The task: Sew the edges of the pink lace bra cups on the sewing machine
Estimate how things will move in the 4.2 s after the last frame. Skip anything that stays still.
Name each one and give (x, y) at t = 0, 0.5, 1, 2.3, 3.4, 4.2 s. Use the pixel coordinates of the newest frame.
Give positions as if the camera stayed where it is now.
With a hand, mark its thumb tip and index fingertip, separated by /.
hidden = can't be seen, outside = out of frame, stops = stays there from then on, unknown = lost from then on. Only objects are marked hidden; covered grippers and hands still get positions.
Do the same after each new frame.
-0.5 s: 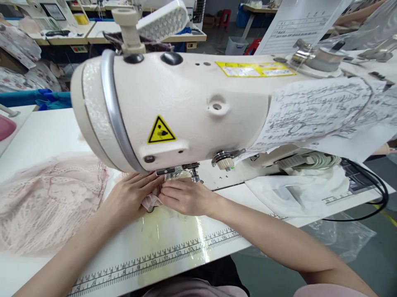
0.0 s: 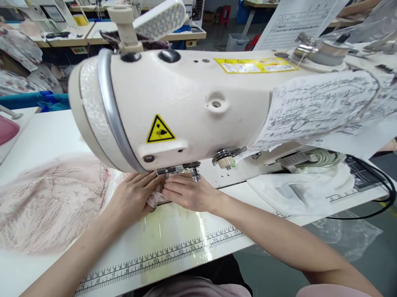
right hand: (170, 188)/(166, 191) (172, 182)/(171, 186) (178, 176)/(175, 182) (167, 186)/(165, 188) (175, 179)/(171, 181) (180, 174)/(172, 174)

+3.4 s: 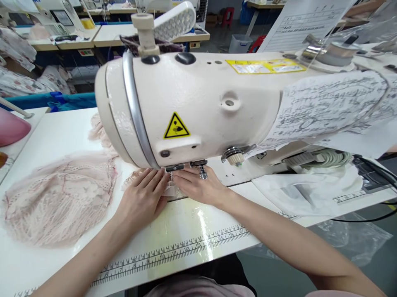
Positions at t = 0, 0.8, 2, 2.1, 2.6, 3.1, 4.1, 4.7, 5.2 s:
pink lace bra cup: (163, 185) (165, 185) (155, 180) (153, 178) (160, 193) (161, 192) (165, 186) (157, 179) (161, 184)
left hand: (164, 191)/(170, 174) (165, 188)/(173, 176) (162, 196)/(159, 201) (164, 199)/(164, 197) (158, 197)/(169, 173) (155, 193)/(169, 172) (169, 191)/(170, 171) (164, 190)/(173, 182) (163, 186)/(166, 180)
right hand: (181, 177)/(177, 179) (186, 173)/(177, 173) (170, 201)/(173, 206) (171, 202)/(171, 206) (166, 207)/(167, 206) (166, 204)/(169, 204) (181, 182)/(177, 187) (179, 183)/(175, 188) (176, 185)/(171, 189)

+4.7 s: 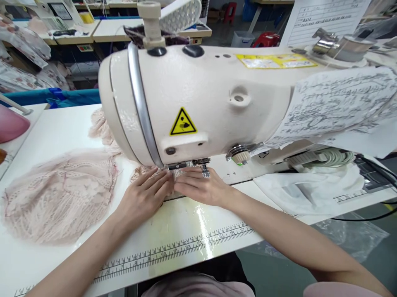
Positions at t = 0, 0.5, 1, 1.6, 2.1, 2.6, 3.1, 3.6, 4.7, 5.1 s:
pink lace bra cup: (158, 177) (163, 182) (163, 181) (158, 178) (156, 175) (154, 173) (154, 172) (152, 171) (149, 167) (153, 169)
left hand: (166, 188)/(175, 180) (164, 184)/(168, 178) (161, 182)/(166, 175) (163, 185)/(171, 171) (164, 184)/(172, 171) (167, 186)/(174, 172) (166, 185)/(174, 172) (166, 185)/(171, 171) (166, 182)/(168, 166) (160, 170)/(161, 163)
right hand: (181, 181)/(177, 186) (178, 183)/(173, 187) (180, 178)/(173, 183) (185, 172)/(178, 176) unknown

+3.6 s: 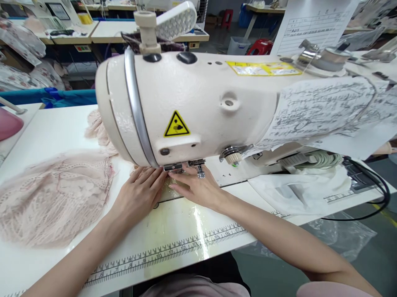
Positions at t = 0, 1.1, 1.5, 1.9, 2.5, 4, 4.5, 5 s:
pink lace bra cup: (149, 172) (145, 168) (150, 170) (138, 167) (142, 168) stops
pink lace bra cup: (56, 199) (56, 199) (56, 199) (56, 199) (63, 194) hidden (155, 247) (167, 220)
left hand: (163, 186)/(168, 172) (162, 183)/(165, 167) (156, 172)/(158, 164) (119, 174)/(125, 167) (70, 201)/(73, 197) unknown
right hand: (171, 185)/(168, 174) (175, 176)/(173, 168) (176, 177)/(175, 171) (179, 176)/(176, 176) (179, 173)/(175, 172) (180, 171)/(179, 173) (185, 166)/(181, 168) (180, 182)/(169, 174)

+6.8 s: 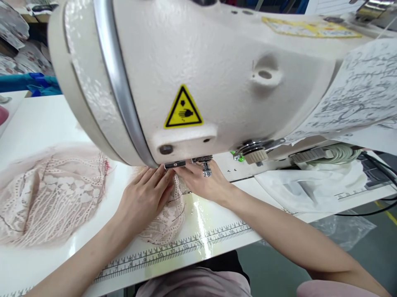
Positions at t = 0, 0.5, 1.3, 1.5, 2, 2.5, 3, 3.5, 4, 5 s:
pink lace bra cup: (160, 206) (159, 206) (155, 195) (156, 194) (153, 185) (153, 185) (153, 185) (154, 185) (153, 183) (151, 181)
left hand: (172, 187)/(174, 169) (172, 186)/(174, 168) (157, 247)/(170, 238) (155, 235)/(162, 225) (164, 199)/(167, 206) (163, 201)/(173, 191) (166, 198)/(172, 187) (168, 196)/(175, 183) (167, 193)/(175, 182) (152, 186)/(165, 174)
right hand: (189, 172)/(173, 166) (187, 172)/(175, 164) (189, 185)/(182, 196) (179, 208)/(178, 198) (179, 201)/(177, 194) (179, 192)/(175, 192) (180, 186)/(177, 188) (180, 183)/(177, 183) (180, 179)/(178, 176) (175, 179)/(170, 184)

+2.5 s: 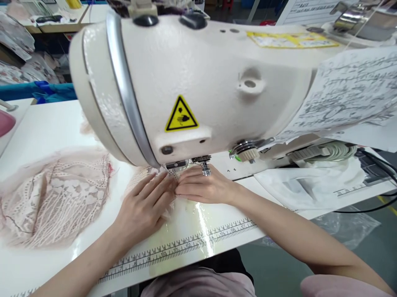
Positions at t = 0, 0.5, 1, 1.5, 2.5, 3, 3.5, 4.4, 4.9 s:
pink lace bra cup: (155, 186) (155, 186) (157, 186) (156, 184) (153, 181) (155, 180) (155, 180) (151, 177) (147, 177)
left hand: (165, 201)/(175, 191) (169, 198)/(174, 187) (170, 196)/(176, 183) (169, 193)/(177, 182) (155, 187)/(167, 175) (162, 188)/(168, 171) (165, 188)/(171, 171) (162, 189)/(171, 174) (160, 188)/(168, 174)
right hand: (181, 192)/(177, 192) (181, 186)/(179, 188) (181, 183)/(178, 184) (182, 179)/(179, 177) (177, 180)/(171, 184) (181, 175)/(178, 179) (183, 171)/(178, 174) (183, 172)/(173, 170) (178, 178)/(172, 184)

